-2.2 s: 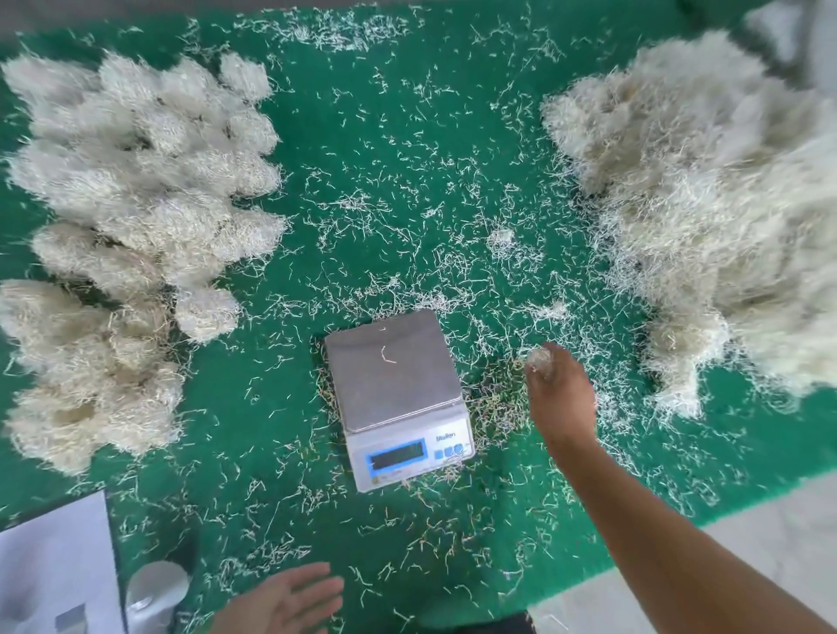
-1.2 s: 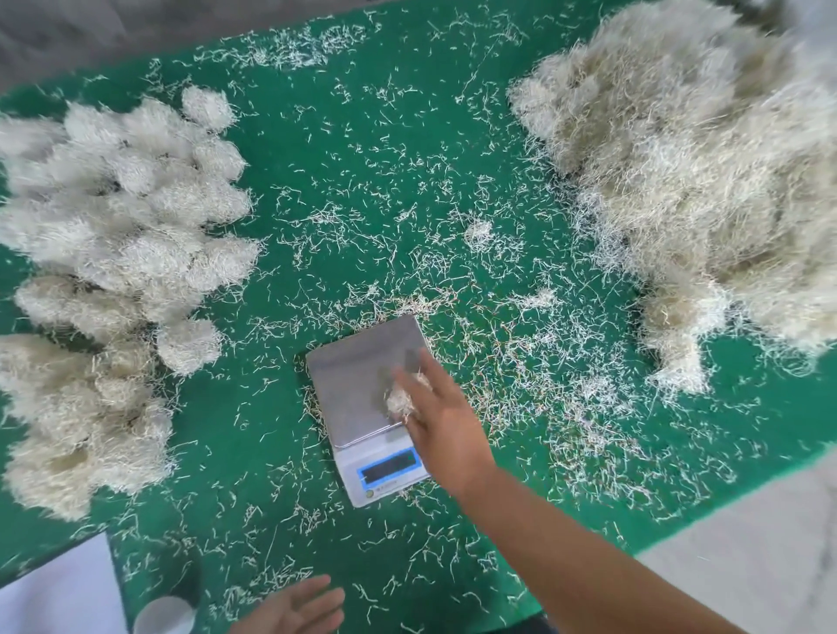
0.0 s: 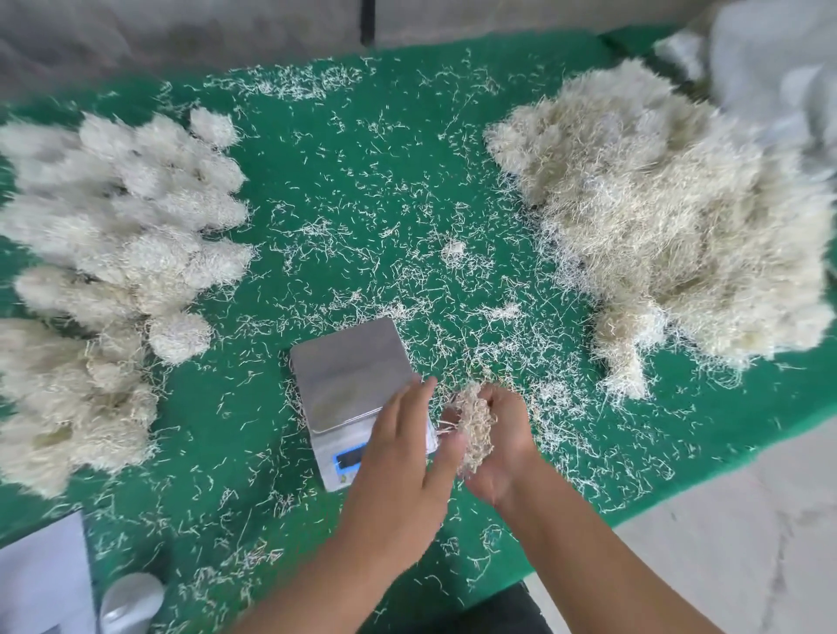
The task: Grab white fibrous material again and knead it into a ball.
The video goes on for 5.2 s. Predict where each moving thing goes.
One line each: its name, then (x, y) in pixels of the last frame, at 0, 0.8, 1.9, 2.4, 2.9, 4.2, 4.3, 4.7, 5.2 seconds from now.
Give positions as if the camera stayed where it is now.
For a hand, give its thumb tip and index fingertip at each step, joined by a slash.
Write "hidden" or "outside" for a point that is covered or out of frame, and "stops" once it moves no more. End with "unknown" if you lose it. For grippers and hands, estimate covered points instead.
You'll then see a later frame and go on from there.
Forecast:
ball of white fibers: (472, 425) (603, 421) (480, 428) (347, 380) (358, 370) (358, 370) (356, 368) (345, 368) hidden
left hand: (459, 432)/(440, 378) (579, 372)/(599, 387) (303, 610)/(341, 605) unknown
right hand: (467, 406)/(463, 407) (622, 372)/(548, 392) (455, 384)/(460, 412) (345, 384)/(355, 372) (390, 349)/(410, 329) (372, 395)/(377, 342) (352, 394)/(354, 335) (335, 382)/(324, 347) unknown

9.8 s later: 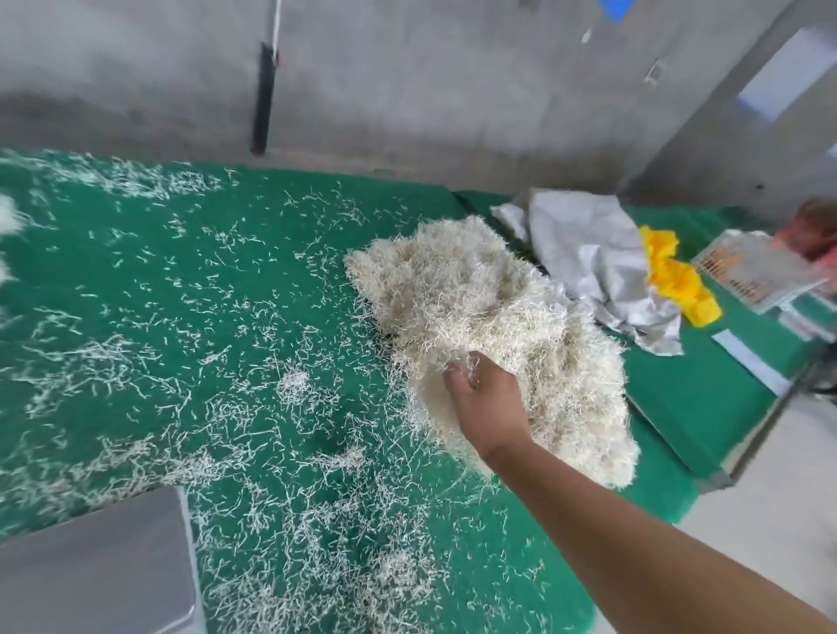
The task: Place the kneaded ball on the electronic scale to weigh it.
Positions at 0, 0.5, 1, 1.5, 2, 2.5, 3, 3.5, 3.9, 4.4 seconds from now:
clump of white fibers: hidden hidden hidden (552, 356) (532, 343) (496, 393) (500, 422) (498, 428) (470, 420) (301, 378)

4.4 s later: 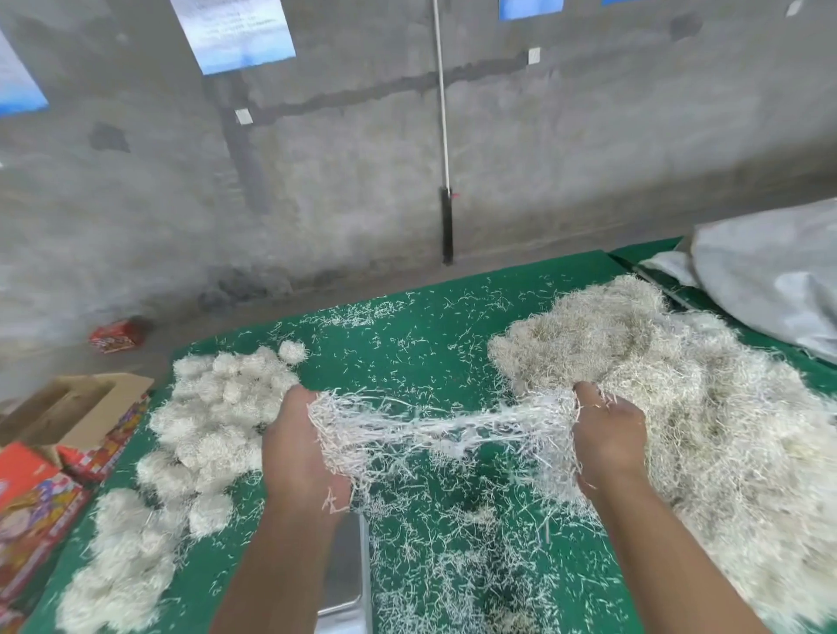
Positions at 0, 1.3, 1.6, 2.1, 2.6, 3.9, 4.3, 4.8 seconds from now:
clump of white fibers: (351, 434) (495, 525) (493, 525) (382, 480) (456, 496) (399, 569) (442, 558) (525, 569)
left hand: (315, 392)/(320, 416) (490, 467)/(447, 450) (486, 467)/(444, 462) (357, 431)/(359, 456) (456, 442)/(451, 471) (400, 515)/(440, 531) (400, 479)/(411, 465) (499, 516)/(508, 476)
right hand: (583, 398)/(604, 397) (516, 418)/(524, 451) (520, 420)/(535, 466) (616, 442)/(613, 489) (552, 443)/(526, 424) (409, 539)/(405, 495) (472, 531)/(427, 542) (524, 507)/(475, 512)

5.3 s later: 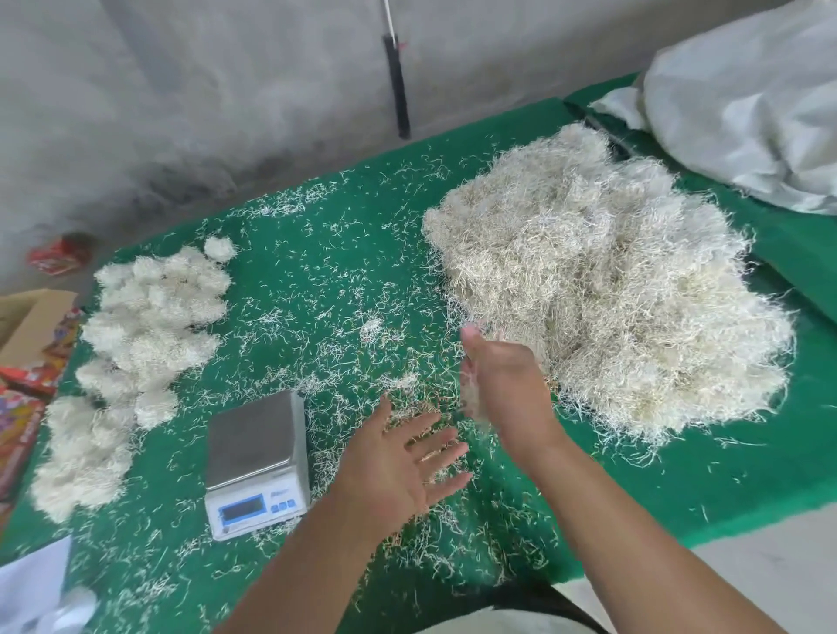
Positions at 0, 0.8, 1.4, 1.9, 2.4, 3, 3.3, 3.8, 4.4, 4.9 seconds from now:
clump of white fibers: (473, 390) (366, 468) (237, 428) (243, 423) stops
small tuft of white fibers: hidden hidden hidden hidden hidden hidden (390, 480) (407, 388) (399, 440) (397, 465)
left hand: (395, 399)/(444, 426) (369, 446)/(357, 434) (232, 447)/(221, 409) (204, 466)/(183, 430) (152, 521)/(156, 507) (119, 627)/(124, 613) outside outside outside outside
right hand: (464, 326)/(468, 383) (357, 478)/(343, 457) (370, 510)/(389, 481) (370, 513)/(379, 500) (358, 513)/(370, 501) (361, 516)/(394, 448) (382, 486)/(379, 480) (380, 407)/(404, 357) (395, 496)/(399, 442) (373, 454)/(397, 479)

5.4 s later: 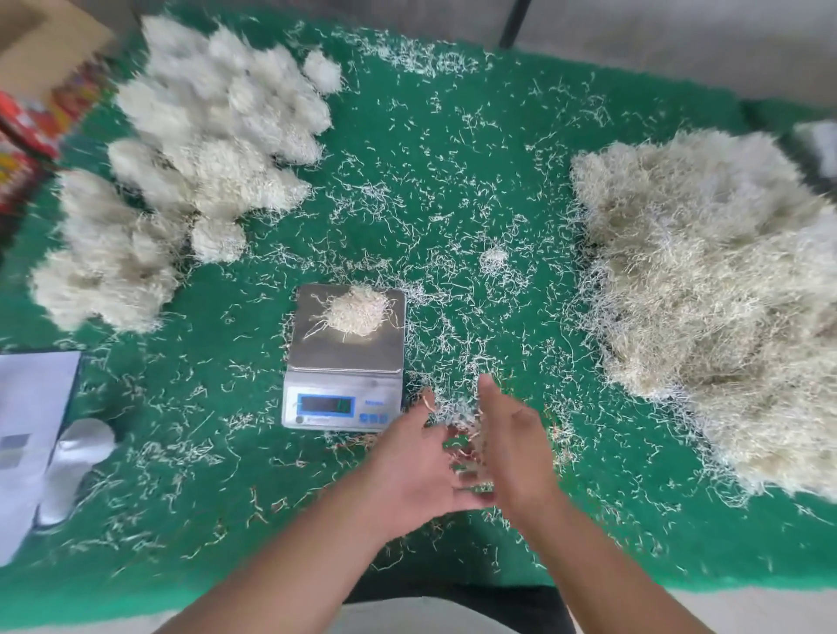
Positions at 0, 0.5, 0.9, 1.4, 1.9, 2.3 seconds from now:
small tuft of white fibers: (476, 438) (444, 437) (321, 284) (313, 338) stops
left hand: (438, 393)/(484, 426) (457, 407)/(460, 421) (346, 282)/(343, 274) (280, 351)/(283, 321) (240, 401)/(243, 386) (249, 437)/(255, 424)
right hand: (487, 373)/(474, 420) (439, 443)/(442, 418) (482, 461)/(480, 443) (516, 474)/(512, 469) (523, 478)/(521, 469) (514, 485)/(518, 470)

